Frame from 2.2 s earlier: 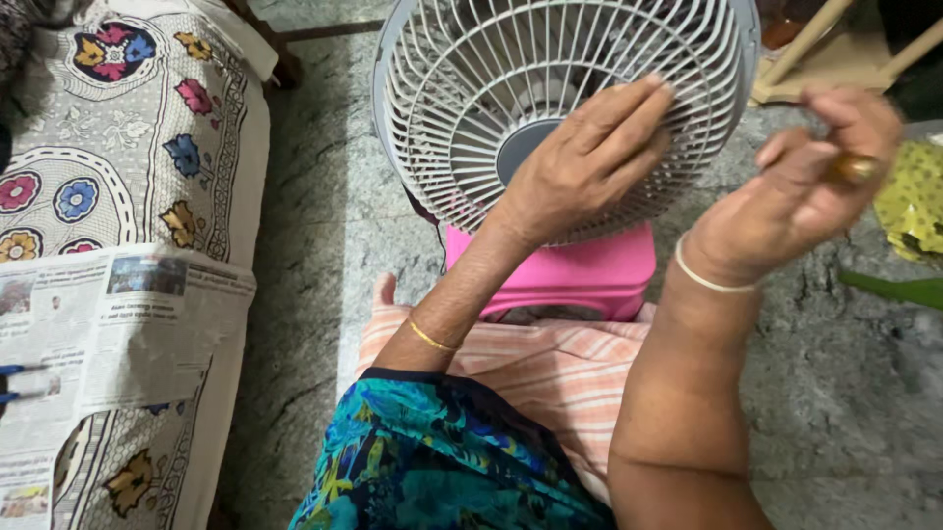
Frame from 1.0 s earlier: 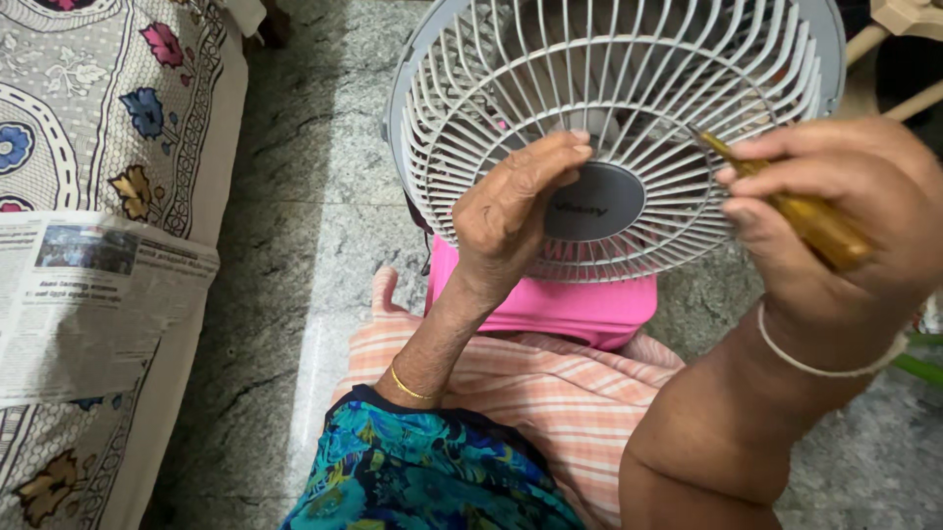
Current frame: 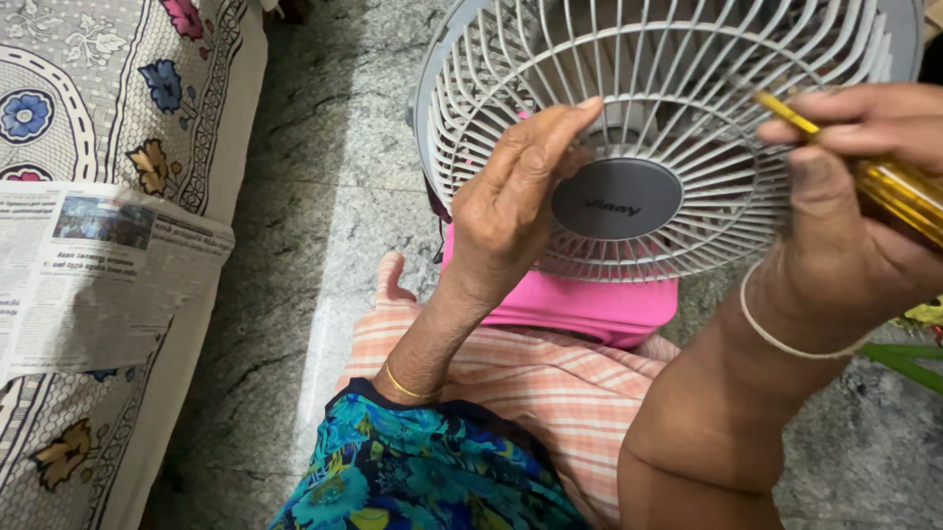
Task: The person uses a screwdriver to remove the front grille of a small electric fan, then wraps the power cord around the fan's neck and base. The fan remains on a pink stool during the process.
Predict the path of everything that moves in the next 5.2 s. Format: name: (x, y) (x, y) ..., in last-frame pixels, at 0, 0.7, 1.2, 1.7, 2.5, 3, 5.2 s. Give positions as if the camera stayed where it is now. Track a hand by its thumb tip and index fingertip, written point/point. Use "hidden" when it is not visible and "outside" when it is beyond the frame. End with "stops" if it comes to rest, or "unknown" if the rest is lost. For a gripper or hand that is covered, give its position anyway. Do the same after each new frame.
yellow-handled screwdriver: (847, 159) (796, 187) (685, 197) (657, 196) (814, 184) (792, 178) hidden
small crumpled grey wad: hidden hidden hidden (526, 108) (524, 113) hidden (388, 87)
left hand: (565, 152)/(582, 110) (532, 122)/(535, 106) (516, 132)/(525, 113) (521, 122)/(528, 84) (526, 121)/(526, 88) (541, 132)/(548, 103) (359, 81)/(367, 61)
right hand: (789, 128)/(823, 117) (726, 171)/(736, 154) (641, 204)/(629, 165) (610, 208)/(637, 194) (842, 170)/(815, 178) (820, 174)/(803, 170) (906, 137)/(889, 121)

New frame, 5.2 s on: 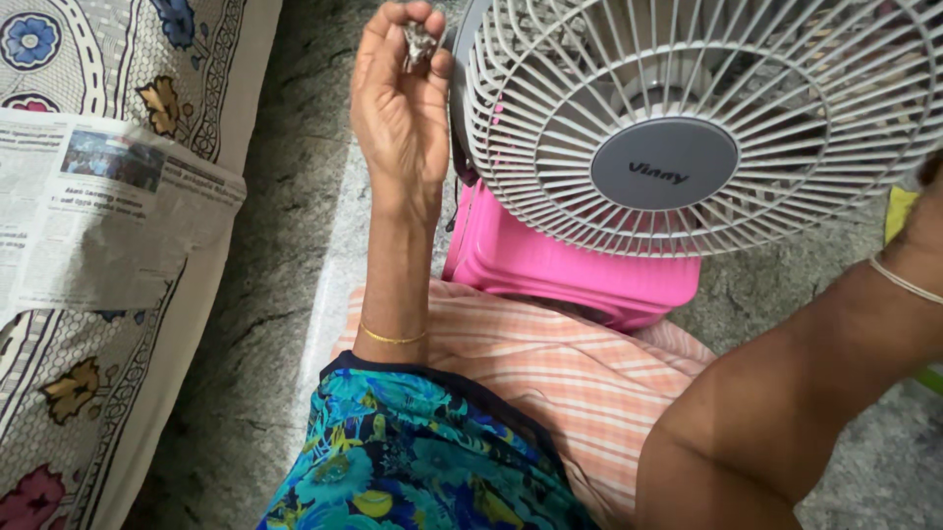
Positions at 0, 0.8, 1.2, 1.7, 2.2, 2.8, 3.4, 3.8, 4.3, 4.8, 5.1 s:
grey electric fan: (690, 100) (689, 89) (698, 70) (690, 89) (667, 107) (694, 122) (696, 148) (697, 148) (670, 137) (685, 134) (686, 133)
yellow-handled screwdriver: hidden hidden hidden hidden hidden hidden (746, 329) (735, 331) (715, 307) (724, 314) hidden
left hand: (388, 32)/(399, 10) (461, 75)/(459, 77) (440, 54)/(454, 36) (459, 94)/(464, 59) (455, 94)/(455, 63) (466, 49)/(481, 16) (485, 32)/(496, 49) (493, 74)/(496, 60) (552, 269)/(539, 248) (657, 342)/(646, 288) (656, 326)/(649, 300)
right hand: outside (867, 125)/(854, 99) (855, 165)/(846, 153) (814, 184)/(817, 172) (784, 217)/(784, 206) (752, 269)/(767, 255) (703, 304)/(746, 277) (698, 310)/(738, 282) (675, 287)/(701, 272) (685, 303)/(705, 277) (772, 309)/(786, 300)

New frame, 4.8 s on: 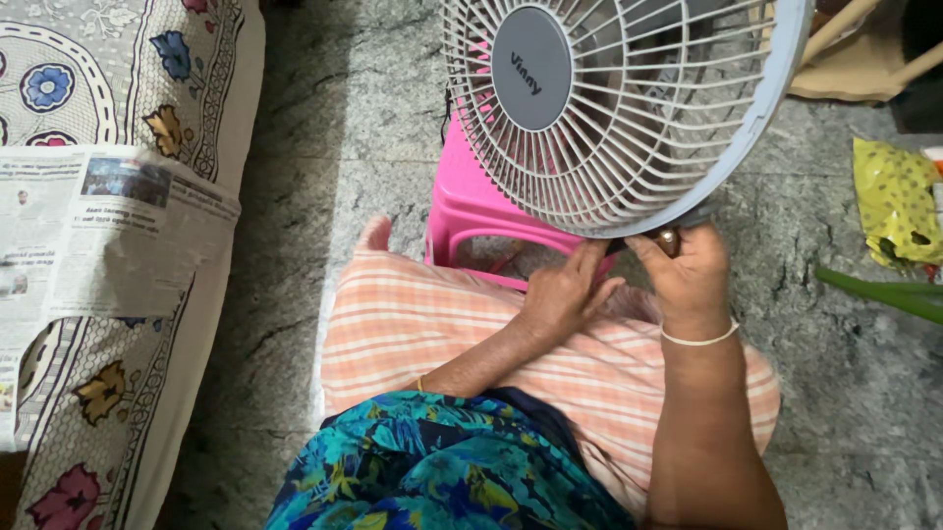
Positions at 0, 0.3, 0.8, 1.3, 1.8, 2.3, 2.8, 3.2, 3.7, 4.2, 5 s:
grey electric fan: (619, 91) (627, 95) (640, 92) (644, 102) (703, 98) (664, 47) (621, 62) (631, 43) (627, 32) (601, 80) (618, 62)
yellow-handled screwdriver: (666, 238) hidden hidden hidden hidden (810, 99) (784, 88) hidden hidden hidden hidden
left hand: (619, 281)/(603, 233) (620, 270)/(612, 249) (611, 295)/(605, 278) (593, 305)/(594, 288) (567, 289)/(576, 275) (497, 152)/(495, 135) (480, 141)/(470, 140) (479, 140)/(464, 130) (476, 127)/(462, 110) (439, 91)/(432, 76) (455, 77)/(448, 64)
right hand: (632, 234)/(646, 208) (712, 231)/(722, 221) (686, 50)/(692, 46) (632, 48)/(639, 47) (660, 32)/(662, 35) (799, 61)/(773, 62) (792, 53)/(783, 55) (636, 106)/(641, 87) (619, 100)/(615, 76) (654, 175)/(641, 172) (610, 210)/(618, 218)

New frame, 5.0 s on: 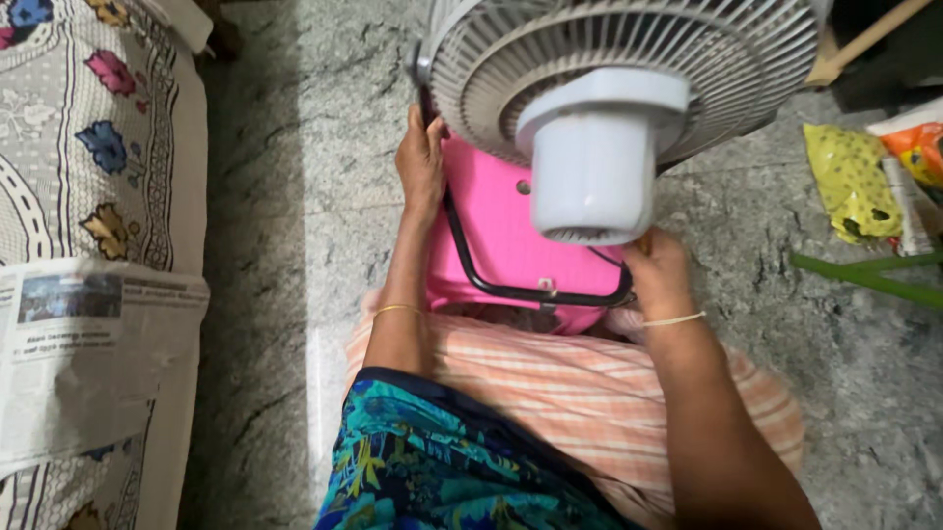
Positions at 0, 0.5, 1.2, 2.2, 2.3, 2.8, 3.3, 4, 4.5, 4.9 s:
grey electric fan: (607, 91) (597, 149) (575, 139) (597, 144) (592, 138) (583, 134) (581, 148) (604, 145) (603, 131) (603, 150)
yellow-handled screwdriver: hidden (639, 236) hidden hidden hidden hidden hidden hidden (661, 200) (675, 194)
left hand: (439, 118)/(430, 105) (423, 128)/(427, 117) (427, 138)/(426, 131) (428, 136)/(429, 135) (429, 133)/(429, 132) (425, 138)/(426, 140) (425, 168)/(429, 162) (429, 138)/(433, 145) (436, 136)/(429, 130) (431, 141)/(416, 134)
right hand: (617, 235)/(624, 241) (619, 227)/(630, 209) (610, 214)/(629, 215) (620, 172)/(624, 164) (624, 185)/(638, 176) (619, 191)/(640, 187) (620, 177)/(633, 183) (632, 187)/(647, 196) (642, 204)/(654, 190) (660, 206)/(654, 188)

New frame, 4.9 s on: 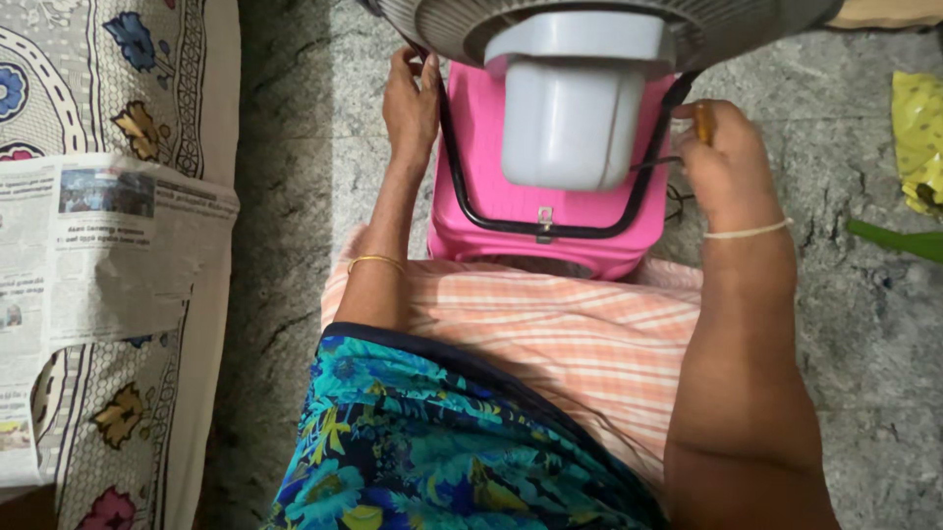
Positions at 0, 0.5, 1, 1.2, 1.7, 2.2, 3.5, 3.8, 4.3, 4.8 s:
yellow-handled screwdriver: (704, 125) (779, 113) (702, 142) (641, 191) (625, 211) hidden (651, 199) stops
black power cord: (672, 191) (672, 191) (672, 191) (672, 191) (672, 191) (672, 191) (672, 191) (672, 191) (683, 223) (737, 240)
small crumpled grey wad: hidden hidden hidden hidden (541, 191) hidden hidden hidden hidden (780, 221)
left hand: (432, 61)/(419, 54) (416, 71)/(429, 78) (480, 111)/(520, 131) (476, 117)/(523, 143) (537, 170)/(542, 155) (536, 167)/(546, 163) (655, 267)/(692, 236) (625, 263)/(643, 238) (633, 222)/(656, 182) (652, 209)/(651, 195)
right hand: (686, 139)/(681, 118) (750, 109)/(747, 84) (657, 141)/(669, 135) (614, 202)/(625, 164) (606, 206)/(614, 190) (630, 157)/(609, 137) (691, 204)/(673, 176) (660, 200)/(670, 175) (665, 210)/(663, 193) (742, 225)/(754, 211)

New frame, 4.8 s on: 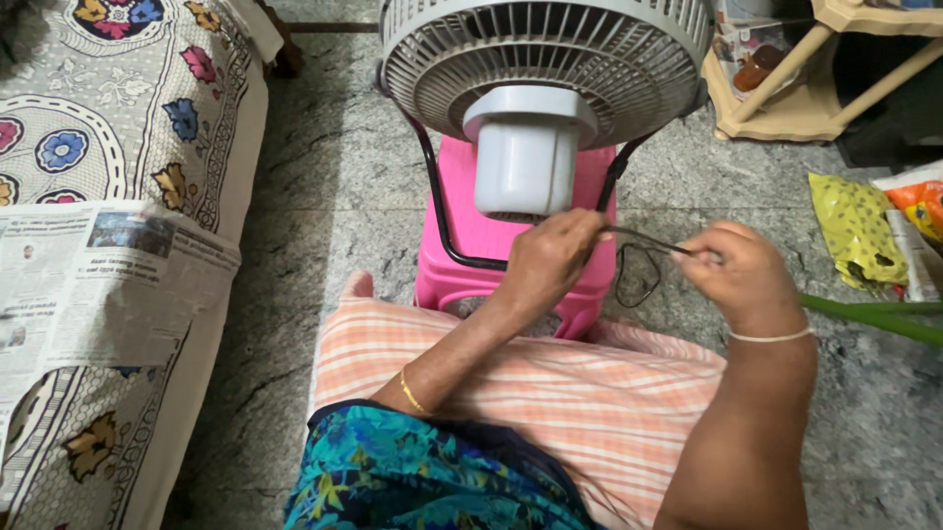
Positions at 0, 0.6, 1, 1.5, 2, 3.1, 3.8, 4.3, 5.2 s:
black power cord: (648, 241) hidden (580, 99) hidden hidden (453, 139) (507, 96) (484, 129) (560, 99)
small crumpled grey wad: (710, 258) hidden hidden hidden hidden hidden hidden (680, 230) hidden
left hand: (602, 240)/(600, 229) (647, 265)/(646, 249) (365, 119)/(412, 141) (612, 244)/(602, 186) (572, 268)/(543, 254) (559, 217)/(566, 195) (576, 227)/(535, 137) (575, 215)/(577, 199) (653, 318)/(635, 176)
right hand: (681, 262)/(690, 251) (698, 282)/(718, 256) (740, 222)/(762, 210) (596, 260)/(607, 239) (632, 263)/(650, 240) (556, 270)/(561, 229) (635, 210)/(656, 198) (592, 242)/(619, 176) (601, 225)/(627, 225)

